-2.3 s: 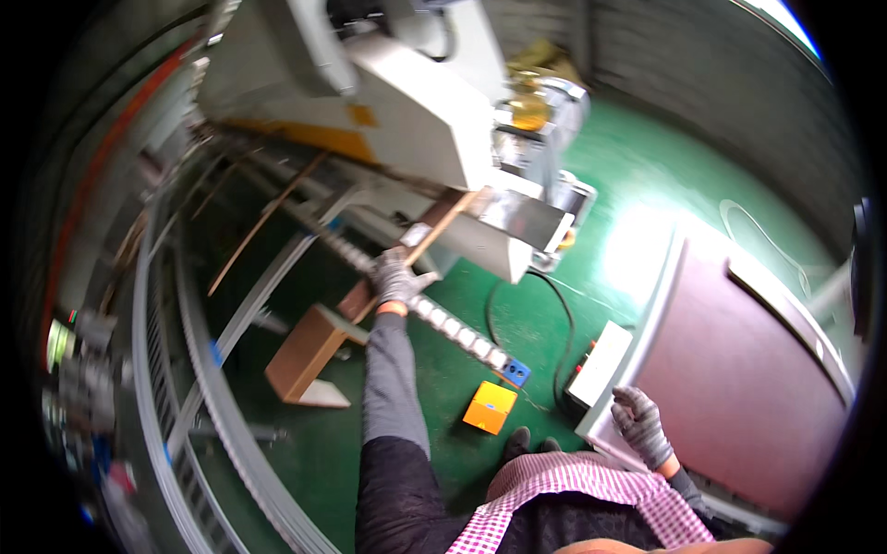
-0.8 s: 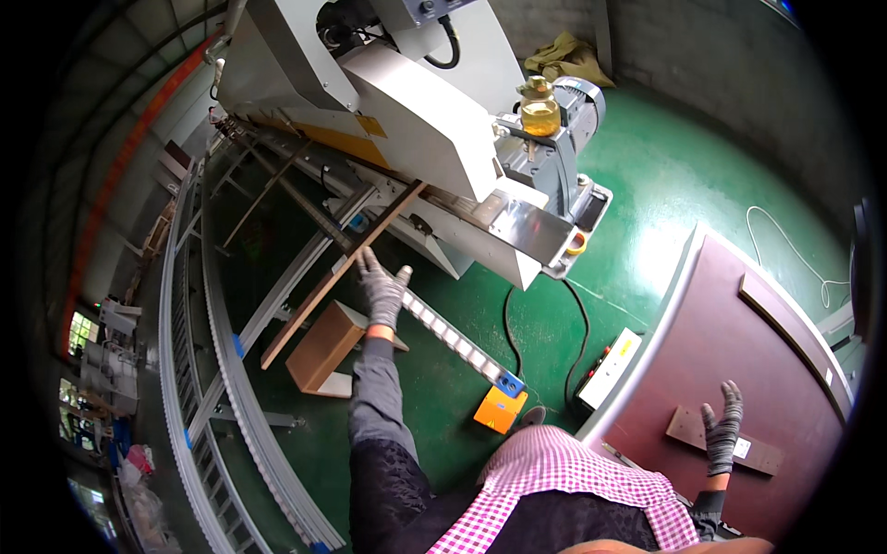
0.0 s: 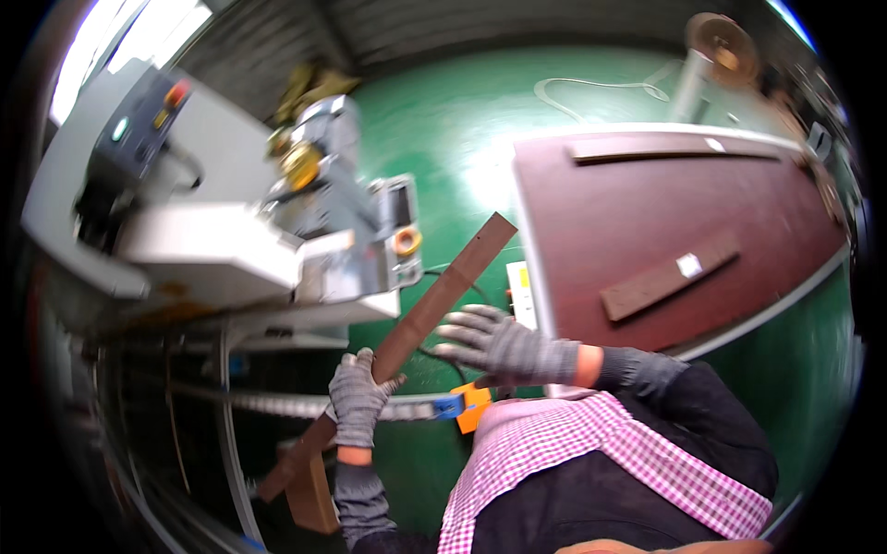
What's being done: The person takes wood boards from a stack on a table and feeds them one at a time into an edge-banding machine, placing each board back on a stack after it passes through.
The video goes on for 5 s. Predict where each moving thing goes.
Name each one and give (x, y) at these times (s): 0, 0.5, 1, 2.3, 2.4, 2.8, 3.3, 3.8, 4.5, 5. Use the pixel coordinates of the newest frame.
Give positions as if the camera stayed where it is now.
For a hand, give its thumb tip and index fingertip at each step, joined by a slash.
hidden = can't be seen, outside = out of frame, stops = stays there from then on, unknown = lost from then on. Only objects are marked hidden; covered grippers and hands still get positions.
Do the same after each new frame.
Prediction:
long brown wood board with white label: (391, 355) (590, 272) (632, 235) (632, 235) (632, 235) (632, 235) (632, 235) hidden hidden hidden
long brown wood board with white label: (172, 413) hidden hidden (250, 431) (256, 423) (312, 414) (620, 278) (661, 230) (639, 226) (625, 230)
left hand: (405, 384)/(369, 358) (557, 309)/(553, 269) (634, 310)/(625, 267) (275, 381)/(242, 383) (282, 382)/(252, 378) (337, 401)/(307, 382) (565, 327)/(558, 272) (589, 267)/(582, 229) (612, 259)/(592, 214) (363, 384)/(322, 387)
right hand: (479, 381)/(438, 346) (638, 266)/(633, 235) (664, 285)/(667, 252) (562, 305)/(548, 281) (557, 308)/(545, 286) (490, 372)/(466, 354) (613, 291)/(611, 259) (681, 245)/(679, 214) (695, 230)/(691, 188) (568, 292)/(557, 280)

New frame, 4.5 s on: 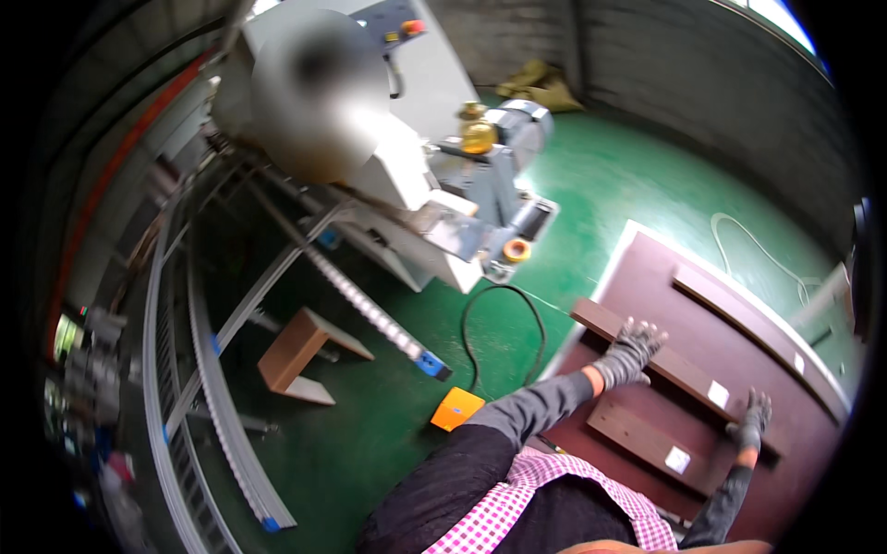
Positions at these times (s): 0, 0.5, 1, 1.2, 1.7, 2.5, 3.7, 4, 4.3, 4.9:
medium brown wood board with white label: hidden (234, 178) (234, 178) (234, 178) (234, 178) (234, 178) (234, 178) (301, 229) (315, 241) (418, 284)
left hand: (643, 382)/(657, 333) (402, 304)/(375, 280) (400, 302)/(376, 281) (404, 302)/(382, 283) (402, 304)/(381, 285) (402, 305)/(378, 284) (370, 279)/(337, 261) (338, 244)/(311, 235) (346, 262)/(324, 255) (426, 370)/(405, 336)
right hand: (729, 427)/(756, 388) (586, 370)/(586, 354) (523, 370)/(524, 356) (519, 372)/(520, 360) (504, 370)/(503, 358) (492, 374)/(490, 362) (491, 382)/(487, 370) (499, 377)/(496, 365) (502, 378)/(501, 365) (506, 383)/(504, 342)

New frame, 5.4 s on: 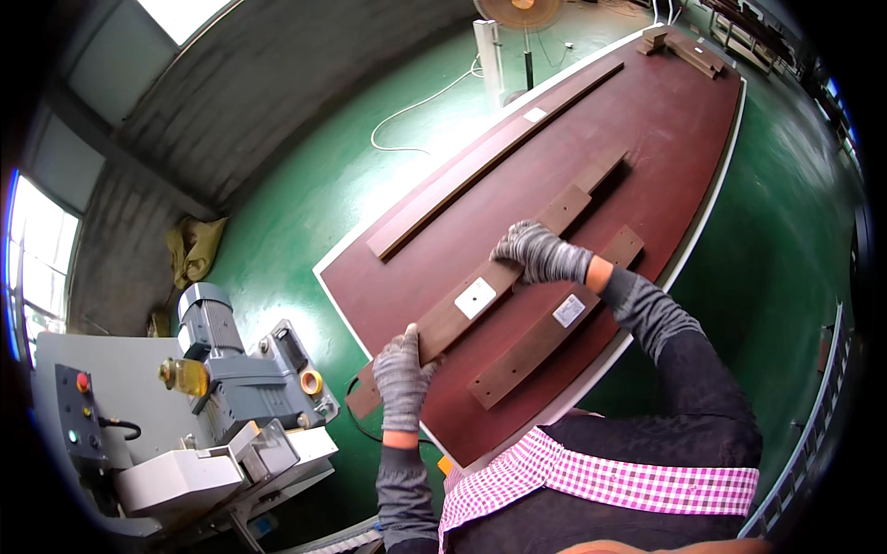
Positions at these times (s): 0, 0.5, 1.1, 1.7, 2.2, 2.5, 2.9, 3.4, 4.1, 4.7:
medium brown wood board with white label: (475, 296) (499, 259) (480, 275) (520, 289) (523, 301) stops
long brown wood board with white label: outside outside outside outside outside outside outside outside (413, 429) (508, 249)
left hand: (437, 361)/(411, 328) (455, 330)/(428, 306) (453, 321)/(429, 310) (438, 382)/(410, 370) outside outside outside outside (387, 479)/(358, 460) (434, 343)/(413, 323)
right hand: (516, 287)/(497, 256) (529, 263)/(511, 233) (524, 245)/(505, 222) (569, 252)/(555, 231) (431, 371)/(422, 367) (408, 397)/(399, 394) (406, 420)/(398, 417) (382, 479)/(370, 477) (456, 390)/(422, 372) (553, 231)/(539, 210)

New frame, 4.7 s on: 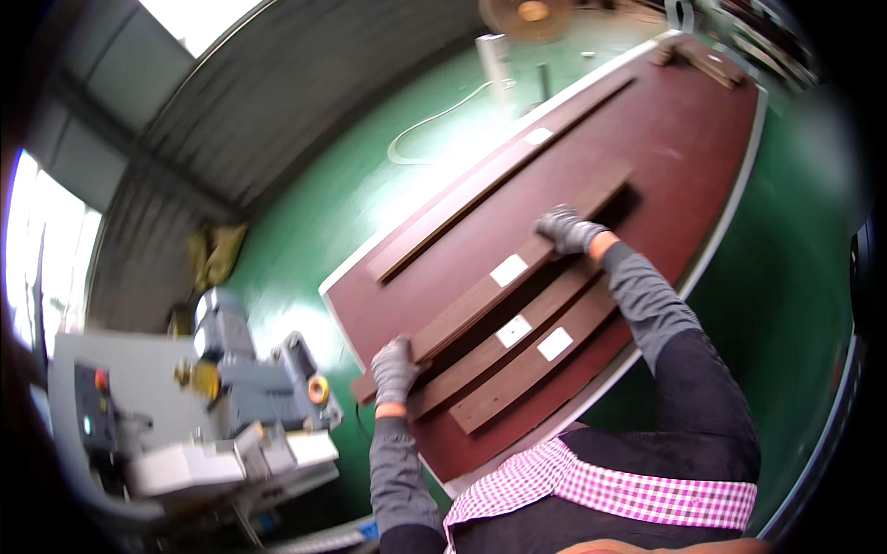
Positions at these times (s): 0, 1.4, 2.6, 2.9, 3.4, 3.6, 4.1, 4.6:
long brown wood board with white label: outside outside (307, 535) (360, 437) (499, 272) (497, 284) (487, 288) (487, 288)
left hand: (428, 363)/(409, 342) outside outside (358, 482)/(334, 468) (460, 332)/(445, 292) (463, 330)/(449, 302) (443, 369)/(401, 337) (296, 552)/outside
right hand: (555, 259)/(543, 236) (352, 464)/(352, 437) (369, 535)/(314, 524) (419, 403)/(390, 376) (573, 232)/(559, 205) (581, 234)/(566, 208) (551, 241)/(522, 196) (389, 421)/(366, 400)

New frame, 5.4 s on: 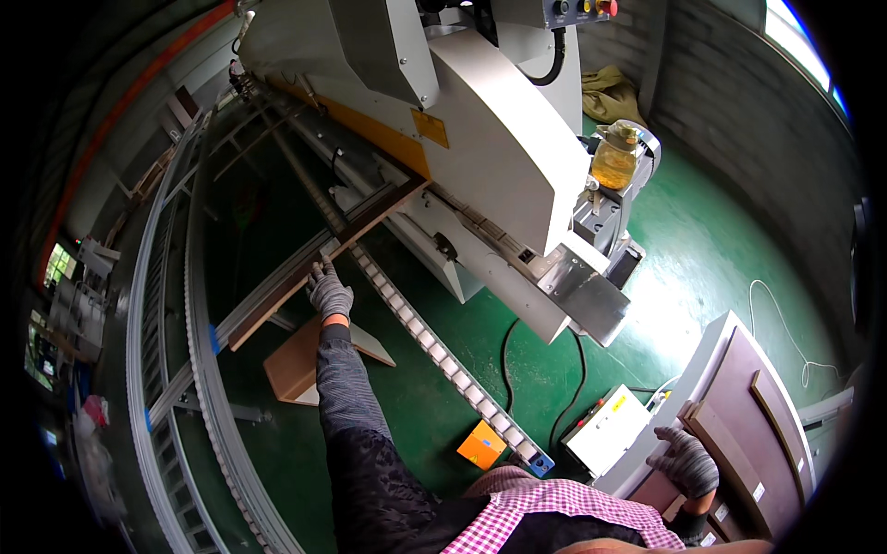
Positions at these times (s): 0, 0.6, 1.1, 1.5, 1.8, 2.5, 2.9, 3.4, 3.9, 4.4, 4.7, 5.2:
long brown wood board with white label: (324, 258) (357, 297) (490, 379) (736, 483) (749, 483) (737, 468) (737, 468) (737, 468) (737, 468) (737, 468) (737, 468) hidden
long brown wood board with white label: (254, 144) (254, 144) (254, 144) (254, 144) (254, 144) (254, 144) (254, 144) (254, 144) (343, 272) (363, 356) (509, 487) (768, 497)
left hand: (348, 287)/(324, 255) (348, 325)/(332, 297) (424, 482)/(393, 445) (694, 479)/(723, 455) (715, 462)/(737, 441) (716, 477)/(749, 440) (452, 342)/(415, 313) (354, 293)/(325, 258) (341, 294)/(324, 254) (357, 385)/(341, 357) (421, 498)/(404, 456) (692, 450)/(717, 420)
right hand: (650, 464)/(661, 432) (618, 476)/(625, 449) (591, 504)/(615, 469) (726, 500)/(745, 480) (747, 511)/(766, 490) (752, 514)/(777, 488) (730, 466)/(734, 459) (638, 460)/(642, 443) (627, 477)/(629, 455) (605, 488)/(603, 464) (564, 502)/(575, 460) (742, 494)/(759, 474)

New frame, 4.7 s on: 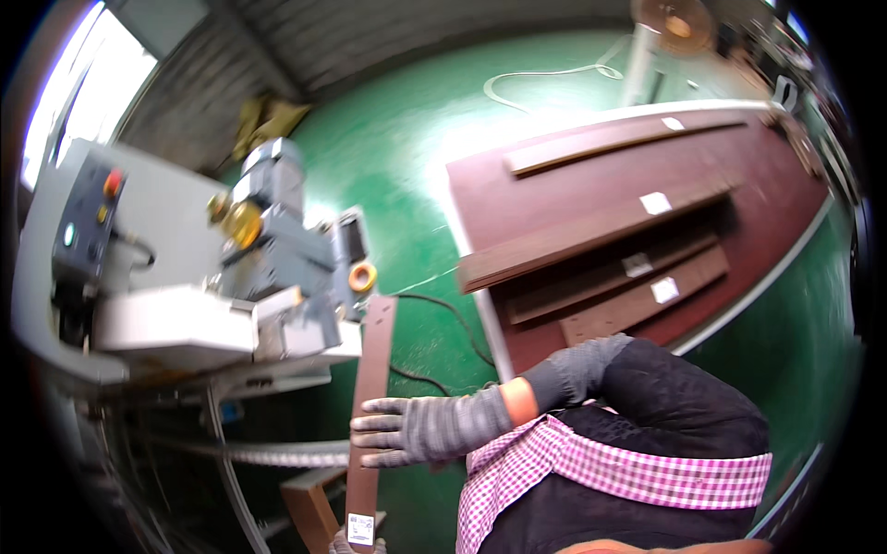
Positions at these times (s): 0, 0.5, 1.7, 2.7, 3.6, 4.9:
long brown wood board with white label: (362, 506) (683, 222) (658, 196) (630, 158) (630, 158) hidden
long brown wood board with white label: (128, 460) (128, 460) (128, 460) (128, 460) (268, 462) (674, 140)
left hand: (386, 539)/(343, 529) (505, 301)/(491, 258) (443, 277)/(446, 274) (505, 257)/(484, 242) (283, 475)/(269, 474) (581, 184)/(564, 162)
right hand: (433, 467)/(364, 457) (633, 240)/(625, 207) (689, 185)/(687, 203) (691, 164)/(690, 155) (507, 262)/(469, 251) (680, 158)/(670, 137)

